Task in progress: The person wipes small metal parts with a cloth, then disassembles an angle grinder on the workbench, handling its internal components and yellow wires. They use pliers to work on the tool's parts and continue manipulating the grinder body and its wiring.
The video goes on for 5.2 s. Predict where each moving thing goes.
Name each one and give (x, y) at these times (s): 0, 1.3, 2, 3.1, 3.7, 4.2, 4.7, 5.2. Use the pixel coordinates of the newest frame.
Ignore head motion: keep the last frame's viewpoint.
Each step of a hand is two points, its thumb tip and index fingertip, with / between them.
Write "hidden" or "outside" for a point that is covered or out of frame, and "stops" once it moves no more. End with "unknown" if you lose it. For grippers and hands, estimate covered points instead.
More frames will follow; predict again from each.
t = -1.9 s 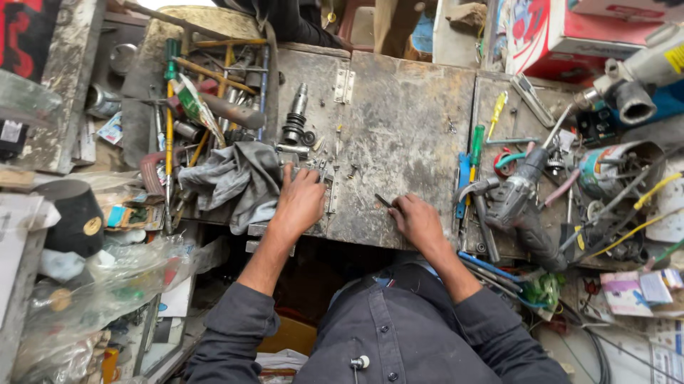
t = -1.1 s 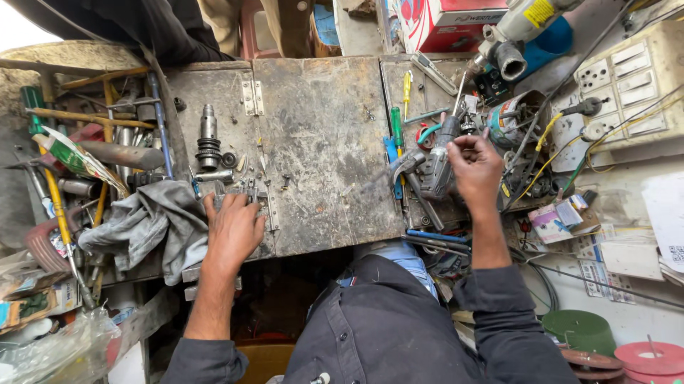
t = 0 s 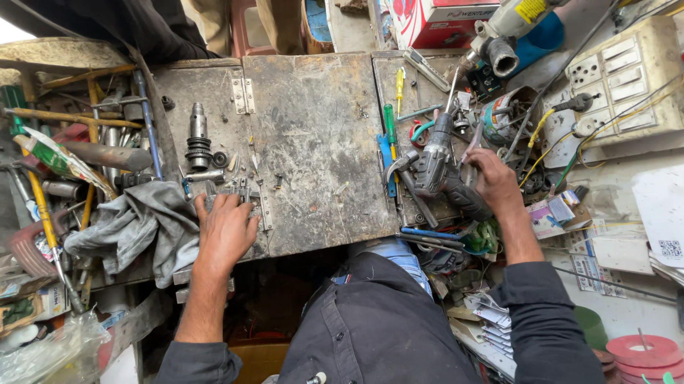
grey cloth rag: (141, 227) (141, 227) (141, 227) (222, 230) (295, 205) (281, 185) (208, 229) (198, 238)
left hand: (258, 218)/(251, 210) (256, 210)/(249, 207) (261, 209)/(255, 200) (189, 235)/(196, 240) (270, 184)/(296, 182) (287, 187)/(282, 174) (150, 224)/(184, 199) (154, 259)/(169, 225)
right hand: (474, 166)/(471, 158) (265, 181)/(268, 160) (367, 149)/(365, 136) (287, 182)/(263, 166) (279, 226)/(279, 195) (299, 226)/(302, 184) (258, 180)/(246, 177) (216, 153)/(223, 142)

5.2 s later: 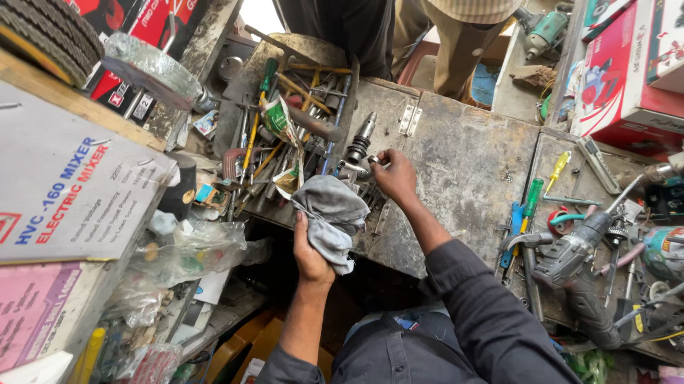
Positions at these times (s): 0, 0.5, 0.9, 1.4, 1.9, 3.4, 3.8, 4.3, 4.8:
grey cloth rag: (330, 217) (389, 199) (391, 208) (417, 214) (408, 211) (406, 218) (408, 232) (413, 224) (394, 214)
left hand: (297, 215)/(317, 196) (392, 199)/(391, 187) (378, 193)/(401, 198) (423, 209)/(432, 200) (397, 178)/(414, 195) (406, 204)/(418, 201) (405, 195)/(425, 209) (421, 208)/(430, 207) (386, 170)/(404, 187)
right hand: (370, 160)/(379, 154) (406, 231)/(405, 215) (394, 229)/(412, 194) (455, 190)/(432, 209) (416, 225)/(427, 195) (416, 215)/(420, 200) (438, 207)/(423, 212) (443, 216)/(442, 192) (455, 227)/(440, 203)

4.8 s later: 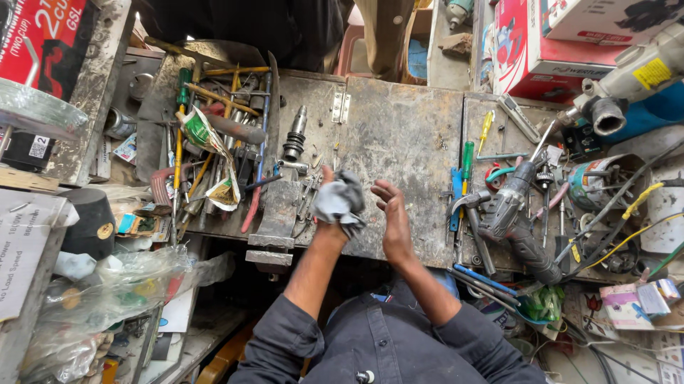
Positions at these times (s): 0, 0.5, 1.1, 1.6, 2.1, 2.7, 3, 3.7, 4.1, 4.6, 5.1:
grey cloth rag: (340, 202) (359, 212) (368, 216) (354, 224) (369, 221) (362, 229) (365, 223) (367, 216) (366, 217) (344, 213) (268, 196)
small round metal bearing: hidden hidden hidden hidden hidden (378, 214) (382, 215) (378, 224) (377, 225) (362, 210) hidden
left hand: (321, 161)/(340, 174) (349, 189)/(355, 195) (364, 200)/(373, 193) (343, 188)/(357, 197) (359, 198)/(370, 197) (353, 198)/(351, 190) (371, 229)/(376, 196) (384, 238)/(386, 210) (383, 238)/(385, 210) (368, 222)/(361, 195) (313, 190)/(313, 177)
right hand: (394, 202)/(380, 182) (359, 207)/(343, 202) (374, 207)/(379, 186) (362, 218)/(385, 186) (378, 212)/(379, 202) (376, 219)/(388, 211) (383, 214)/(388, 203) (384, 223)/(394, 204) (384, 223)/(394, 204) (377, 210)/(382, 196) (391, 127)/(389, 126)

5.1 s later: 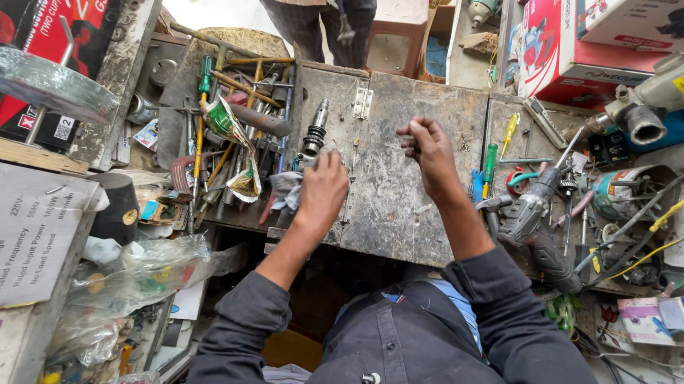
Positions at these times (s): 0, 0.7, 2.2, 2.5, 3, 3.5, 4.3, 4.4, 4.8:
grey cloth rag: (286, 190) (297, 192) (258, 178) stops
teal corded angle grinder with cutting disc: hidden (381, 40) (464, 175) (476, 186) (488, 184) (495, 187) (358, 118) (358, 116) (343, 100)
teal plastic grinder rear cover: hidden hidden hidden hidden (432, 205) (418, 189) (401, 169) (401, 165) (382, 138)
left hand: (331, 186)/(332, 172) (340, 183)/(336, 174) (445, 207)/(434, 156) (459, 212)/(459, 161) (400, 201)/(416, 169) (511, 230)/(495, 180) (387, 138)/(381, 112) (384, 131)/(385, 117) (359, 104)/(367, 97)
right hand: (415, 126)/(413, 125) (349, 104)/(357, 92) (522, 171)/(526, 180) (534, 165)/(535, 175) (610, 168)/(607, 170) (557, 158)/(560, 162) (434, 272)/(442, 264) (437, 276)/(449, 270) (453, 277)/(472, 264)

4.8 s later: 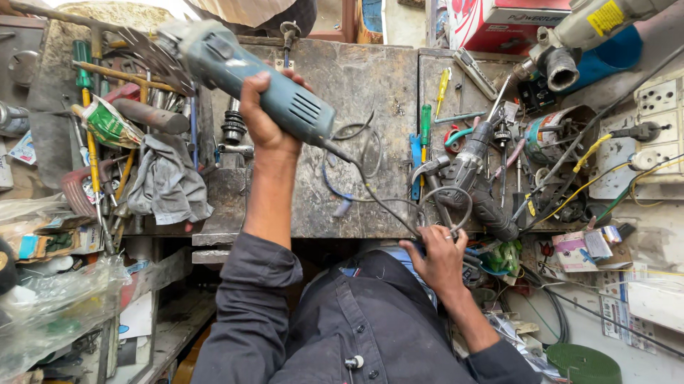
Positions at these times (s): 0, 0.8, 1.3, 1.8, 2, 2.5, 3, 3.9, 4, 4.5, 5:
teal corded angle grinder with cutting disc: (248, 77) (332, 114) (336, 111) (336, 105) (335, 102) (338, 101) (339, 104) (343, 108) (342, 107) (339, 118) (335, 118)
grey cordless drill with long bit: (468, 167) (468, 167) (468, 167) (507, 239) (478, 268) (459, 292) (439, 304) (451, 313) (455, 316) (465, 193) (457, 164)
teal plastic grinder rear cover: (302, 114) (341, 163) (347, 153) (345, 143) (348, 138) (353, 134) (358, 140) (360, 146) (359, 148) (349, 159) (345, 163)
left hand: (265, 79)/(278, 70) (343, 119)/(355, 127) (339, 114)/(356, 121) (341, 110)/(358, 118) (342, 103)/(360, 113) (343, 102)/(362, 109) (350, 109)/(367, 117) (330, 111)/(371, 126) (328, 112)/(370, 126) (321, 118)/(363, 136) (315, 126)/(357, 136)
right hand: (401, 242)/(418, 227) (475, 206)/(490, 181) (469, 204)/(490, 161) (476, 262)/(483, 231) (452, 286)/(476, 245) (440, 305)/(462, 265) (439, 318)/(449, 278) (432, 329)/(454, 289) (438, 333)/(462, 289) (458, 231)/(491, 181) (474, 197)/(475, 149)

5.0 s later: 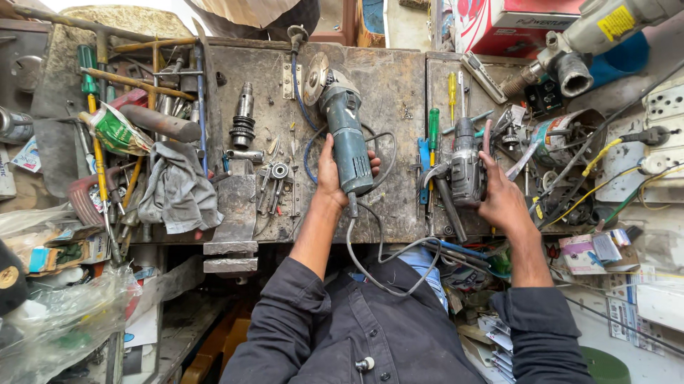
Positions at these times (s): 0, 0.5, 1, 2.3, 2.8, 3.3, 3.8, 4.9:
teal corded angle grinder with cutting disc: (343, 123) (349, 113) (353, 117) (320, 104) stops
teal plastic grinder rear cover: (354, 167) (364, 154) (371, 162) (375, 229) (370, 227) (367, 227) (362, 232) (363, 234)
left hand: (323, 131)/(366, 141) (339, 124)/(374, 125) (369, 97)/(375, 111) (319, 113)/(346, 98) (324, 116)/(347, 99) (324, 117)/(349, 99) (325, 115)/(347, 110) (341, 113)/(325, 94)
right hand: (482, 201)/(483, 153) (353, 165)/(385, 130) (362, 185)/(391, 142) (359, 257)/(388, 201) (353, 254)/(384, 199) stops

